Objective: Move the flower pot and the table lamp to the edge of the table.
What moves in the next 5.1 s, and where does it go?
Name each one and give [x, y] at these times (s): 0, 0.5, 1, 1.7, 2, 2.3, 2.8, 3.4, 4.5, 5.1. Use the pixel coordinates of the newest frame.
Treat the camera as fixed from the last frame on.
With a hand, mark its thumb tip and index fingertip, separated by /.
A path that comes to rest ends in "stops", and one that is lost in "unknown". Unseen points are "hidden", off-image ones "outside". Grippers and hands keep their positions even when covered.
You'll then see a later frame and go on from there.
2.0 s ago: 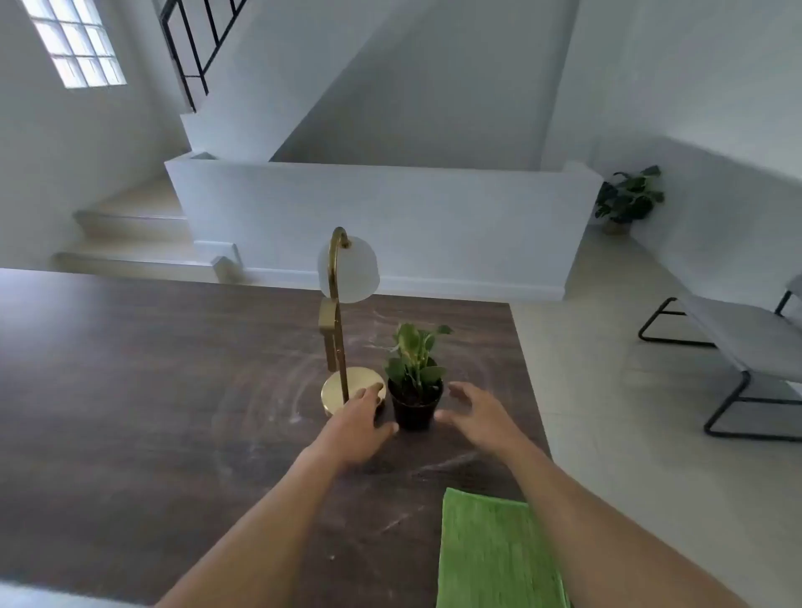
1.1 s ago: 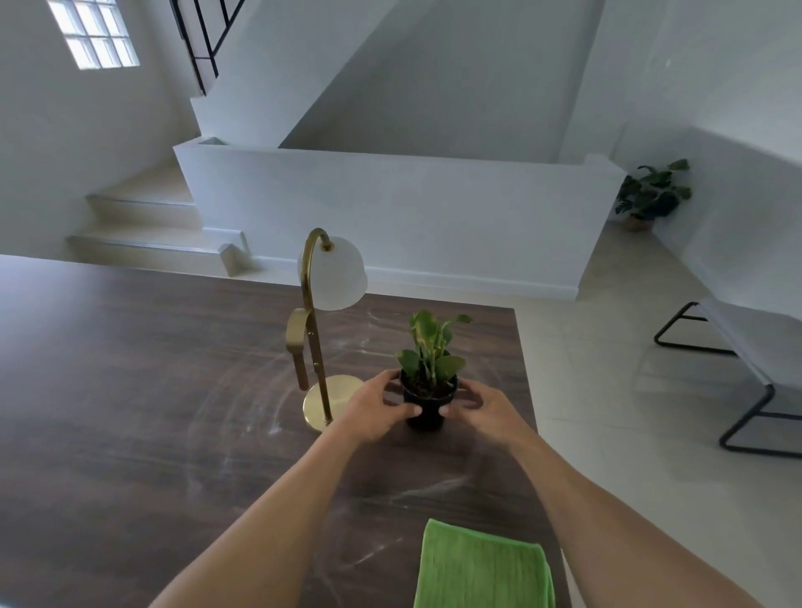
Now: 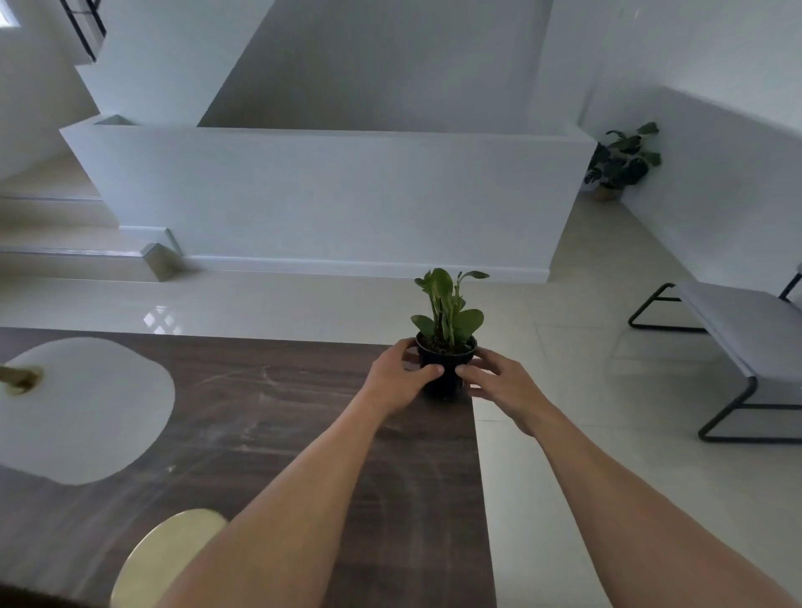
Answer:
brass table lamp with white shade: [25, 380] [25, 380] [25, 380] [25, 380] [179, 462] [186, 459] [219, 415] [342, 303] [389, 281] [380, 296]
left hand: [442, 367]/[420, 340] [442, 368]/[419, 333] [397, 456]/[393, 464] outside outside outside/[90, 605] [204, 606]/[145, 553] [351, 435]/[295, 407] [399, 387]/[346, 367] [338, 481]/[324, 493]
right hand: [457, 366]/[461, 345] [448, 376]/[467, 339] [461, 455]/[461, 459] outside outside outside [137, 563]/[137, 555] [310, 385]/[306, 380] [371, 342]/[374, 342] [386, 490]/[383, 500]

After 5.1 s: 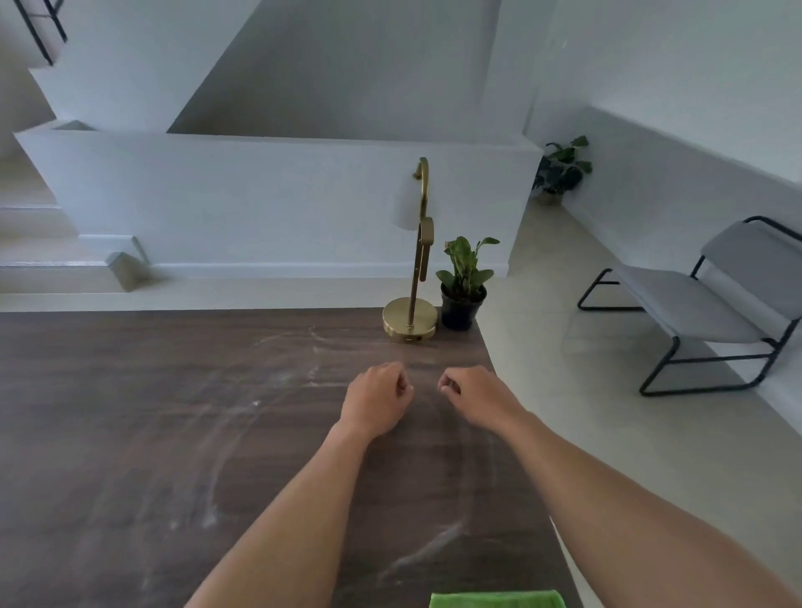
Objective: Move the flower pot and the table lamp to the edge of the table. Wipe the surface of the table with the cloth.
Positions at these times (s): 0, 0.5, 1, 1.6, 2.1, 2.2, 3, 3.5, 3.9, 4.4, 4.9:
green cloth: [496, 600] [496, 600] outside [535, 521] [496, 411] [492, 445] [464, 590] outside outside [478, 518] [457, 427]
left hand: [408, 384]/[401, 391] [436, 589]/[451, 578] outside [465, 534]/[453, 522] [392, 411]/[401, 405] [395, 484]/[402, 478] outside outside [360, 569]/[355, 541] [371, 442]/[363, 413] [364, 425]/[362, 394]
right hand: [444, 386]/[441, 395] [476, 588]/[477, 595] outside [559, 461]/[561, 482] [631, 415]/[628, 430] [604, 498]/[611, 519] outside outside outside/[448, 557] [430, 502]/[453, 449] [433, 408]/[443, 379]

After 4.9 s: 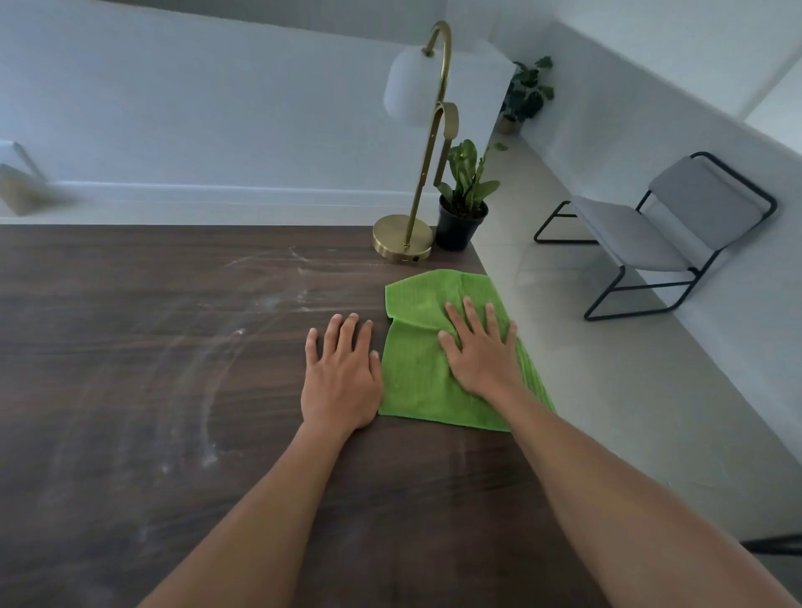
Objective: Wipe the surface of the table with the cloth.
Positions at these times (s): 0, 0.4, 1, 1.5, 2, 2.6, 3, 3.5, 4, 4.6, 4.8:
green cloth: [451, 351] [465, 396] [445, 319] [448, 317] [449, 321] [449, 336] [452, 336] [463, 356] [479, 384] [444, 358] [404, 350]
left hand: [373, 351]/[365, 319] [366, 363]/[355, 333] [372, 329]/[352, 307] [375, 324]/[356, 294] [375, 323]/[355, 294] [375, 322]/[355, 292] [373, 323]/[355, 293] [363, 323]/[353, 296] [350, 319]/[343, 305] [292, 342]/[300, 326] [264, 341]/[267, 321]
right hand: [442, 331]/[448, 302] [461, 375]/[455, 353] [432, 299]/[442, 270] [441, 295]/[445, 266] [443, 275]/[444, 275] [414, 302]/[421, 277] [421, 303]/[430, 268] [436, 331]/[427, 298] [434, 366]/[431, 325] [381, 329]/[387, 297] [320, 331]/[327, 294]

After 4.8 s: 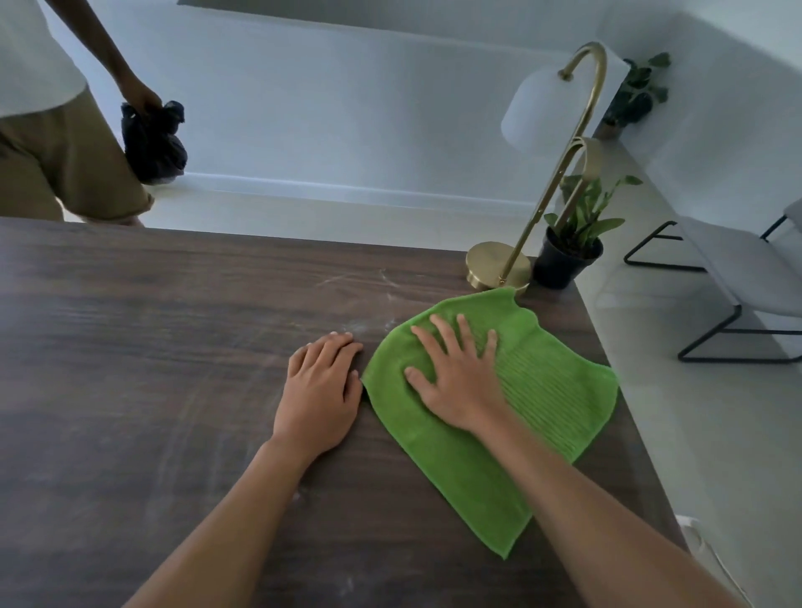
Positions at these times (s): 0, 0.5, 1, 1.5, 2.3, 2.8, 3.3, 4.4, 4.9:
green cloth: [495, 401] [466, 379] [439, 329] [425, 321] [400, 302] [407, 355] [382, 348] [325, 393] [305, 317]
left hand: [353, 374]/[356, 349] [328, 342]/[329, 318] [319, 331]/[317, 304] [271, 361]/[266, 326] [241, 338]/[232, 302] [221, 328]/[221, 297] [226, 321]/[231, 296] [175, 352]/[181, 321] [138, 398]/[146, 364]
right hand: [407, 368]/[416, 326] [386, 335]/[413, 294] [364, 291]/[387, 257] [350, 282]/[365, 256] [332, 253]/[368, 231] [344, 300]/[359, 302] [321, 322]/[335, 288] [261, 389]/[245, 346] [212, 314]/[221, 279]

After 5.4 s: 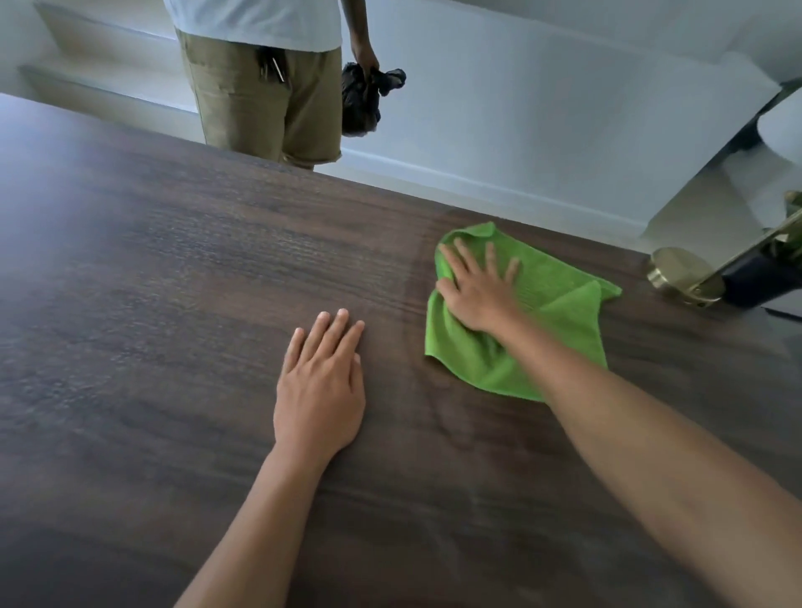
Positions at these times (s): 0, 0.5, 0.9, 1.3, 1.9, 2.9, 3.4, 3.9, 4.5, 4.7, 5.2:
green cloth: [520, 316] [516, 322] [509, 480] [432, 522] outside [504, 527] outside outside [675, 483] [621, 460] [611, 351]
left hand: [352, 353]/[354, 319] [336, 379]/[331, 338] [328, 401]/[326, 355] [290, 466]/[289, 404] [259, 570]/[264, 487] [242, 541]/[254, 471] [385, 577]/[374, 497] [447, 513]/[439, 441] [507, 365]/[493, 315] [507, 345]/[496, 301] [507, 347]/[495, 302]
right hand: [437, 271]/[444, 242] [435, 290]/[450, 255] [430, 472]/[416, 406] [336, 517]/[337, 444] outside/[286, 549] [371, 483]/[379, 421] [525, 559]/[521, 486] [570, 541]/[572, 471] [562, 401]/[579, 355] [521, 411]/[530, 359] [533, 291]/[552, 269]

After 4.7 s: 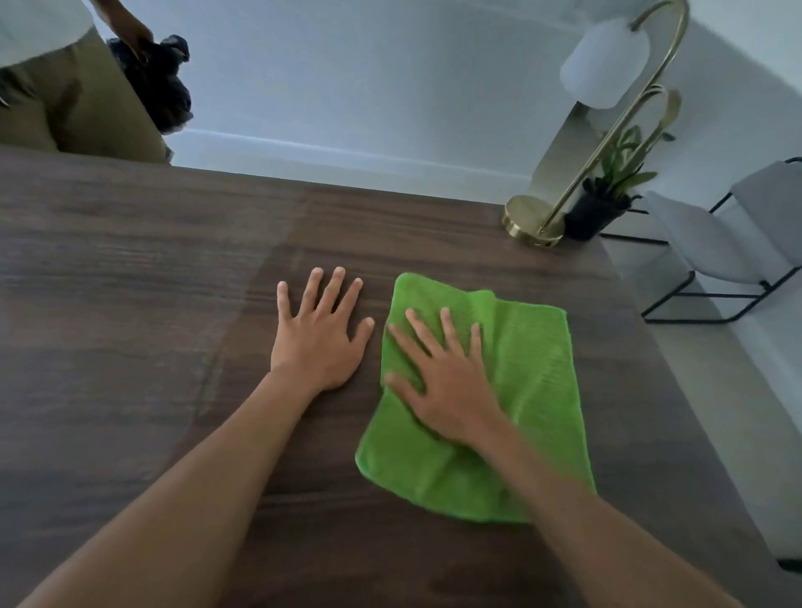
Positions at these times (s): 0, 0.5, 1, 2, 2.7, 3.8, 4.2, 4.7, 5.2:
green cloth: [479, 399] [473, 301] [549, 343] [623, 362] [612, 375] [722, 581] outside outside [593, 558]
left hand: [370, 316]/[356, 274] [369, 317]/[355, 275] [378, 310]/[359, 283] [448, 315]/[437, 280] [487, 334]/[469, 296] [466, 482]/[446, 423] [450, 474]/[428, 419] [435, 471]/[427, 422] [436, 472]/[428, 422]
right hand: [387, 376]/[394, 324] [394, 257]/[414, 233] [479, 288]/[496, 263] [588, 310]/[602, 289] [590, 327]/[605, 304] [699, 526]/[689, 468] outside/[560, 590] outside/[485, 548] [505, 511]/[512, 439]

